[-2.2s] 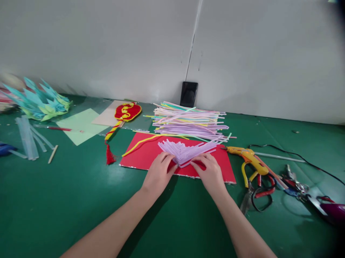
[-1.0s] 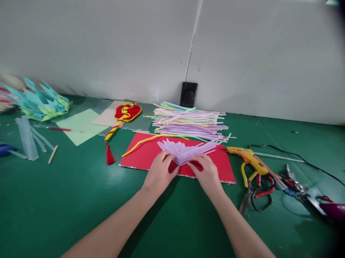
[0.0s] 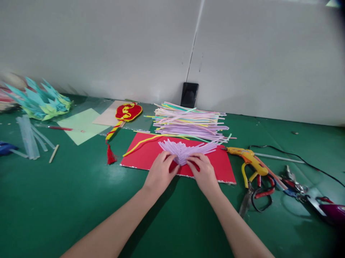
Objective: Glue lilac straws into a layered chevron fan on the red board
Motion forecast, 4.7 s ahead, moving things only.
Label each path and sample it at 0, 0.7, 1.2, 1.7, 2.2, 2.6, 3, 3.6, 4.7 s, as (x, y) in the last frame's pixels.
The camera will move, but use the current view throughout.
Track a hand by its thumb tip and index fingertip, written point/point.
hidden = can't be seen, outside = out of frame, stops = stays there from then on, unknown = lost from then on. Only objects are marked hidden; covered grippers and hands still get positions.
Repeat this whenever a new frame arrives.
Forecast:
left hand: (177, 165)/(179, 157) (176, 165)/(179, 160) (175, 166)/(180, 165) (176, 166)/(182, 164) (176, 165)/(183, 164) (184, 174)/(184, 164) (182, 173)/(185, 165) (181, 173)/(185, 165) (171, 164)/(180, 160)
right hand: (190, 161)/(185, 159) (189, 163)/(186, 162) (190, 166)/(187, 167) (191, 165)/(189, 165) (191, 165)/(190, 165) (191, 165)/(190, 166) (191, 165)/(189, 164) (195, 165)/(188, 163) (182, 168)/(180, 164)

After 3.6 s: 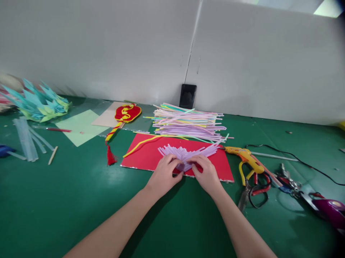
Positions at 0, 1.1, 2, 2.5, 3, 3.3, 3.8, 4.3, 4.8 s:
left hand: (180, 172)/(184, 165) (171, 164)/(179, 160) (164, 155)/(162, 150) (162, 152)/(160, 150) (161, 152)/(159, 149) (166, 154)/(167, 148) (186, 173)/(185, 154) (184, 169)/(187, 157) (183, 169)/(186, 157)
right hand: (194, 165)/(187, 163) (181, 168)/(180, 164) (181, 168)/(180, 163) (181, 168)/(180, 163) (181, 168)/(181, 164) (181, 168)/(181, 163) (201, 157)/(198, 156) (206, 159)/(203, 156) (252, 155)/(253, 159)

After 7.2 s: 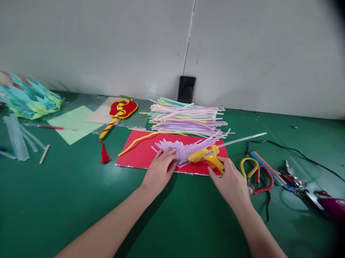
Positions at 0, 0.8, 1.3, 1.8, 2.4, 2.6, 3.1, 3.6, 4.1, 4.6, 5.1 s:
yellow hot glue gun: (209, 156) (209, 156) (208, 156) (208, 156) (208, 156) (208, 156) (210, 155) (213, 156) (216, 155) stops
right hand: (212, 167)/(217, 159) (212, 168)/(216, 160) (212, 168)/(215, 160) (212, 168)/(215, 159) (213, 168)/(214, 159) (213, 168)/(214, 160) (215, 167)/(217, 160) (217, 166)/(219, 159) (219, 166)/(222, 159) (221, 165)/(224, 160) (221, 165)/(225, 160)

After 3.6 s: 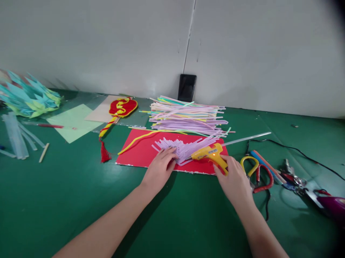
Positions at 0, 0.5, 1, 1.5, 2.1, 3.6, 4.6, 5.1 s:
yellow hot glue gun: (213, 154) (216, 153) (218, 153) (219, 153) (215, 153) (218, 153) (224, 152) (227, 151)
right hand: (217, 165)/(219, 158) (219, 164)/(222, 158) (221, 164)/(224, 158) (221, 164)/(225, 158) (218, 164)/(222, 159) (221, 164)/(224, 159) (226, 163)/(230, 158) (228, 163)/(233, 158)

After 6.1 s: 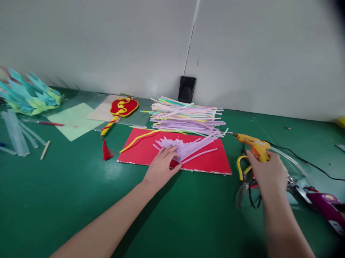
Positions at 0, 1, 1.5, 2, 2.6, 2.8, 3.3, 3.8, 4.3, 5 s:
yellow hot glue gun: (257, 145) (251, 149) stops
right hand: (247, 150)/(260, 152) (205, 150)/(205, 149) (206, 150)/(206, 150) (206, 150)/(203, 148) (204, 151)/(202, 148) (200, 152)/(202, 148) (200, 152)/(201, 148) (201, 152)/(201, 147) (204, 152)/(197, 149) (201, 152)/(195, 153)

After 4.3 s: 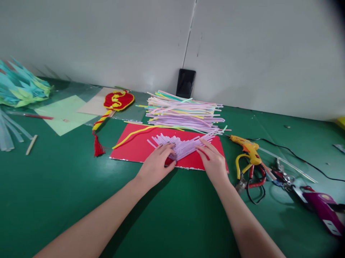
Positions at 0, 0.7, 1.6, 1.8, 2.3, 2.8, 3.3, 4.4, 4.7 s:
right hand: (201, 150)/(194, 147) (198, 150)/(191, 150) (203, 146)/(198, 146) (202, 147)/(198, 146) (201, 147)/(198, 146) (200, 147)/(198, 147) (204, 147)/(201, 146) (187, 158)/(182, 156) (188, 158)/(183, 157)

